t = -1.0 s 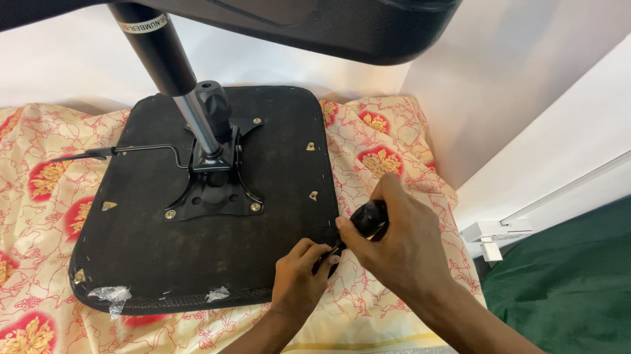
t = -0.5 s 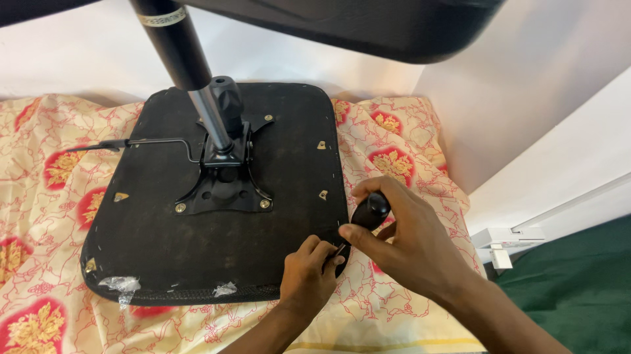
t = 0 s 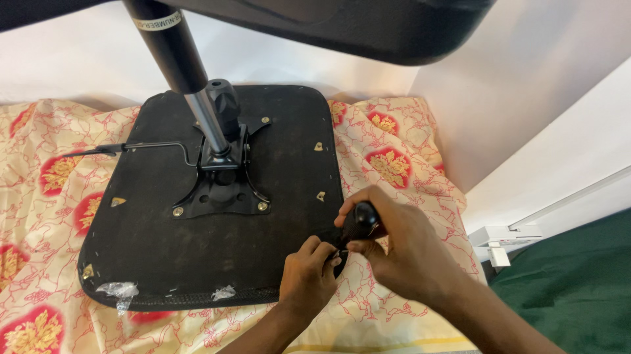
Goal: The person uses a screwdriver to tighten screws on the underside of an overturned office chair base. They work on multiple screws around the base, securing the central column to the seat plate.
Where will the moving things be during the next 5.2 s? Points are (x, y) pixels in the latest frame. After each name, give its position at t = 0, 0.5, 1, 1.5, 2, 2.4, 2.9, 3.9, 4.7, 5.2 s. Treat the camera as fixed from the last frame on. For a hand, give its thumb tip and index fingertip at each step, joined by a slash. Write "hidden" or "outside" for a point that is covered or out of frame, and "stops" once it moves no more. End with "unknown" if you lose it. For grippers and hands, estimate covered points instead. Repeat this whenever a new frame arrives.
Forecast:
black-handled screwdriver: (354, 227) (349, 225) (361, 230) (349, 220) (352, 231) (373, 247) (411, 199) (312, 225) (267, 240) (230, 239)
left hand: (337, 256)/(331, 258) (337, 256)/(335, 253) (345, 258)/(338, 257) (342, 255)/(338, 255) (345, 256)/(341, 255) (339, 263)/(342, 255) (337, 260)/(328, 259) (334, 284)/(339, 272) (224, 253)/(226, 246) (85, 262)/(85, 246)
right hand: (347, 243)/(349, 211) (331, 235)/(357, 212) (340, 224)/(378, 221) (354, 234)/(353, 191) (367, 241)/(347, 217) (356, 255)/(373, 227) (437, 175)/(441, 178) (342, 223)/(339, 226) (274, 252)/(284, 232) (256, 253)/(260, 228)

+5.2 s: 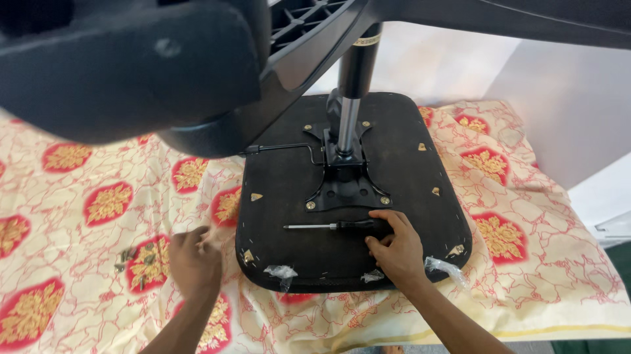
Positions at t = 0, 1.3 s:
left hand: (205, 242)/(205, 228) (202, 246)/(197, 241)

